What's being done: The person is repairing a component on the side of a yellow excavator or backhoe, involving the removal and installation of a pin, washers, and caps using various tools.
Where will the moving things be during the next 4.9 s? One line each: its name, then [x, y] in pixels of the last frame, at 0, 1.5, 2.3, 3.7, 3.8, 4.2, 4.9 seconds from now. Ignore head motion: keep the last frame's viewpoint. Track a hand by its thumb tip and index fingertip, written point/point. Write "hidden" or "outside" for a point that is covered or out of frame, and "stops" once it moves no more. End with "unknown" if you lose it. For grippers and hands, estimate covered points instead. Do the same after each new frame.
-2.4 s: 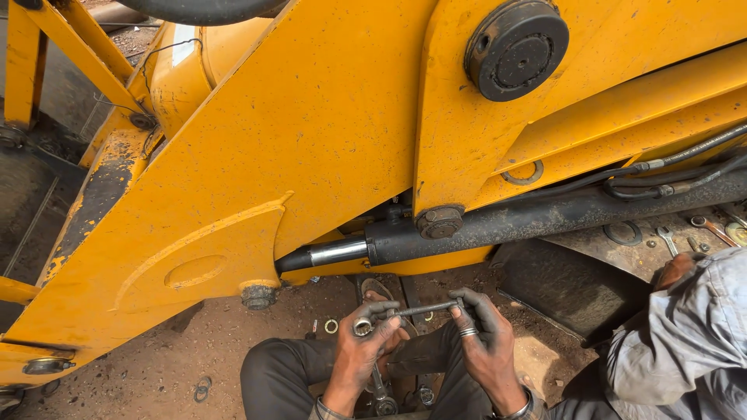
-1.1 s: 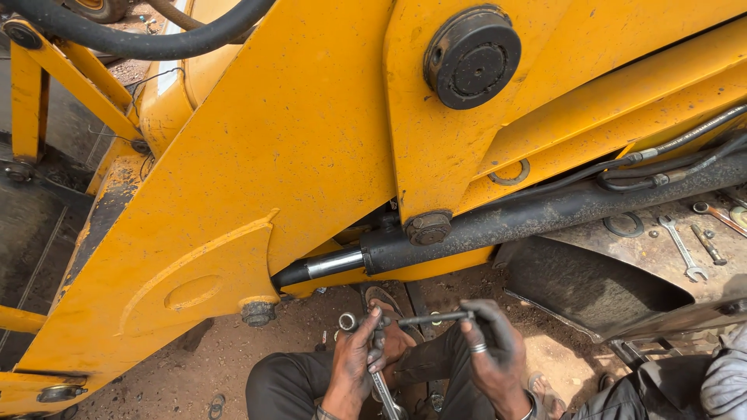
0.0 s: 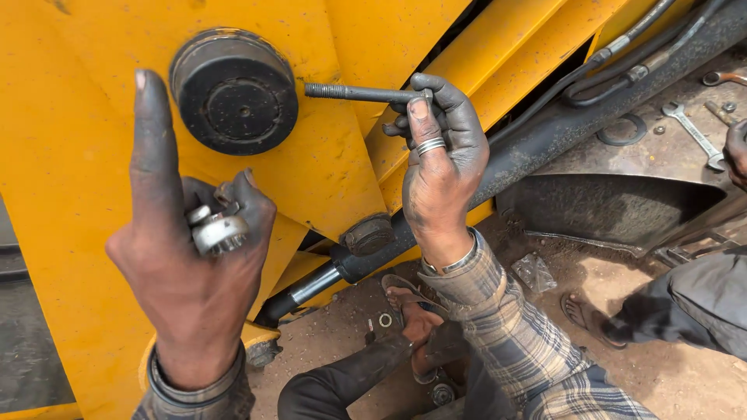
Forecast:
long dark hex bolt: [368, 94] [365, 73] [373, 88] [366, 76] [350, 45] [349, 47] [346, 50]
bunch of steel wrenches: [217, 231] [214, 223] [233, 201] [219, 176] [220, 182] [230, 180] [221, 184]
black round pin collar: [236, 93] [234, 110] [262, 107] [246, 86] [233, 89] [238, 91] [225, 93]
left hand: [237, 182]/[128, 87] [267, 166]/[143, 57] [284, 161]/[189, 42] [289, 148]/[183, 37] [285, 140]/[153, 48] [279, 136]/[139, 60] [264, 140]/[117, 58]
right hand: [420, 105]/[420, 80] [414, 59]/[407, 48] [423, 22]/[424, 87] [409, 16]/[416, 88] outside/[411, 51] outside/[399, 49] outside/[398, 54]

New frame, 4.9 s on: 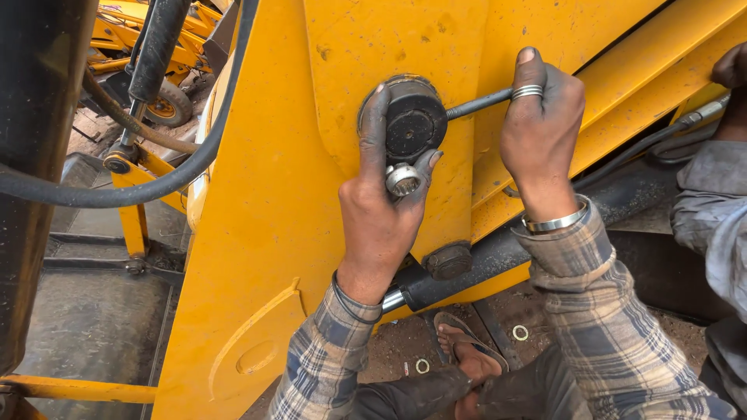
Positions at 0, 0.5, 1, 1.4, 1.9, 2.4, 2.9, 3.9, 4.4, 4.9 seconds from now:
long dark hex bolt: [484, 103] [485, 95] [481, 103] [478, 98] [506, 112] [513, 124] [510, 58] hidden hidden hidden
bunch of steel wrenches: [403, 181] [384, 249] [376, 254] [379, 255] [386, 236] [383, 234] [378, 237] [369, 253] [376, 274] [281, 268]
black round pin collar: [409, 120] [389, 106] [365, 123] [366, 117] [366, 116] [369, 114] [367, 119] [364, 116] [362, 122] [364, 127]
left hand: [434, 155]/[375, 89] [382, 166]/[385, 164] [337, 160]/[369, 178] [321, 156]/[395, 158] [312, 132]/[378, 120] [312, 134]/[382, 121] [312, 137]/[364, 137] [311, 148]/[358, 172] [334, 179]/[360, 164] [316, 172]/[321, 186]
right hand: [530, 50]/[522, 110] [523, 61]/[504, 106] [509, 78]/[477, 107] [507, 74]/[472, 103] [553, 93]/[526, 117] [561, 115]/[534, 117] [530, 110]/[510, 108] [348, 162]/[343, 107] [342, 168]/[359, 103] [384, 92]/[390, 80]

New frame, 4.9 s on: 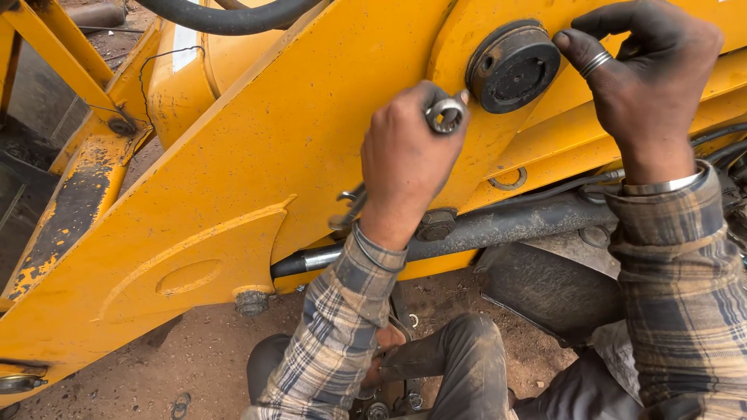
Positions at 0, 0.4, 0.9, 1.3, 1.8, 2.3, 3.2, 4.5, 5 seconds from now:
bunch of steel wrenches: [364, 192] [358, 176] [362, 177] [367, 179] [366, 177] [364, 180] [368, 189] [393, 200] [393, 194]
black round pin collar: [517, 70] [517, 70] [518, 68] [521, 69] [534, 85] [528, 91] [519, 89] [540, 108] hidden
left hand: [466, 95]/[446, 115] [462, 84]/[435, 97] [469, 84]/[437, 98] [476, 82]/[441, 97] [472, 84]/[438, 100] [465, 93]/[437, 108] [477, 116]/[442, 120] [495, 150]/[464, 144] [493, 134]/[467, 139]
right hand: [566, 39]/[577, 29] [568, 33]/[581, 30] [560, 70]/[580, 45] [493, 119]/[559, 38] [512, 117]/[571, 58] [506, 127]/[565, 53] [489, 130]/[502, 92] [510, 143]/[512, 141] unknown

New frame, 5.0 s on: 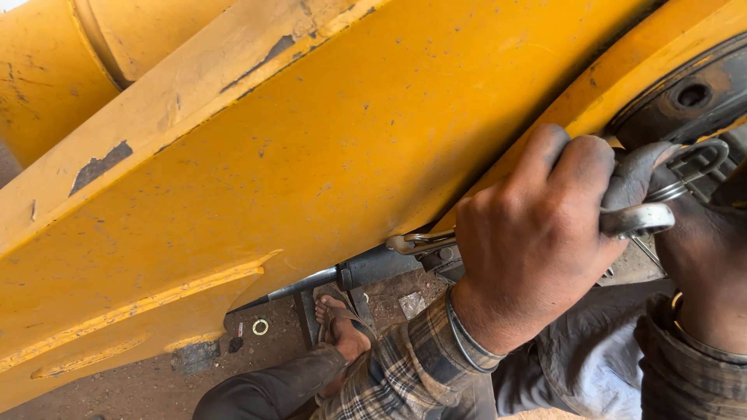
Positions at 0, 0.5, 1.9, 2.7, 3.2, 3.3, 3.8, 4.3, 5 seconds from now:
bunch of steel wrenches: [449, 238] [453, 241] [556, 298] [731, 144] [638, 104] [638, 101] [578, 111] [480, 186] [519, 225]
black round pin collar: hidden hidden [728, 41] [728, 41] [728, 41] [728, 41] [717, 31] [713, 38] [744, 37]
left hand: [661, 178]/[595, 170] [674, 191]/[600, 185] [663, 272]/[609, 221] outside outside outside outside outside outside/[694, 3]

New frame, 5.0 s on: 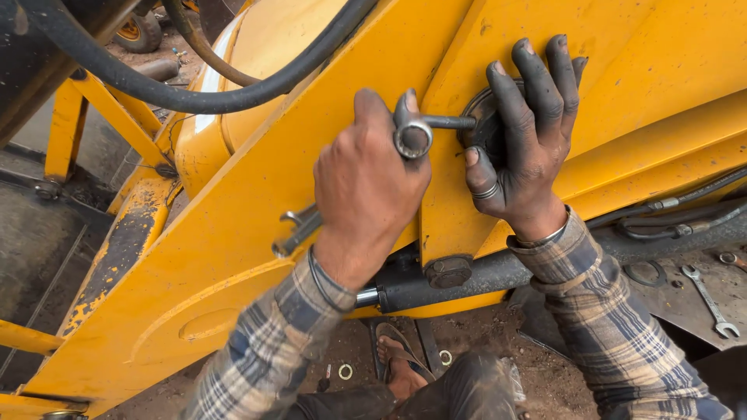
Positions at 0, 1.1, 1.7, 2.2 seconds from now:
long dark hex bolt: [441, 121] [427, 106] [395, 108] [395, 108]
bunch of steel wrenches: [313, 219] [374, 111] [357, 281] [358, 293]
left hand: [418, 97]/[386, 126] [416, 110]/[389, 101] [292, 227]/[347, 222] [308, 245]/[349, 256]
right hand: [470, 151]/[495, 71] [490, 209]/[526, 157] [394, 343]/[398, 329] [382, 353]/[386, 315]

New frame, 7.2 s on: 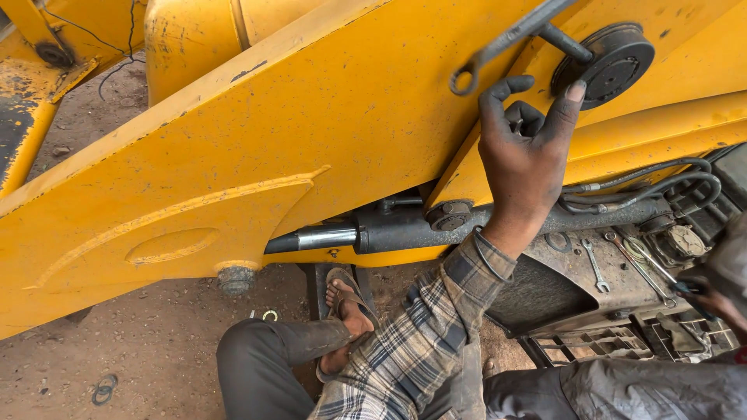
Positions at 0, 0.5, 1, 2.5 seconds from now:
bunch of steel wrenches: [517, 126] [524, 159] [479, 250] [357, 375]
left hand: [580, 93]/[535, 90] [569, 136]/[547, 146] [550, 257]/[508, 189] [367, 352]/[371, 368]

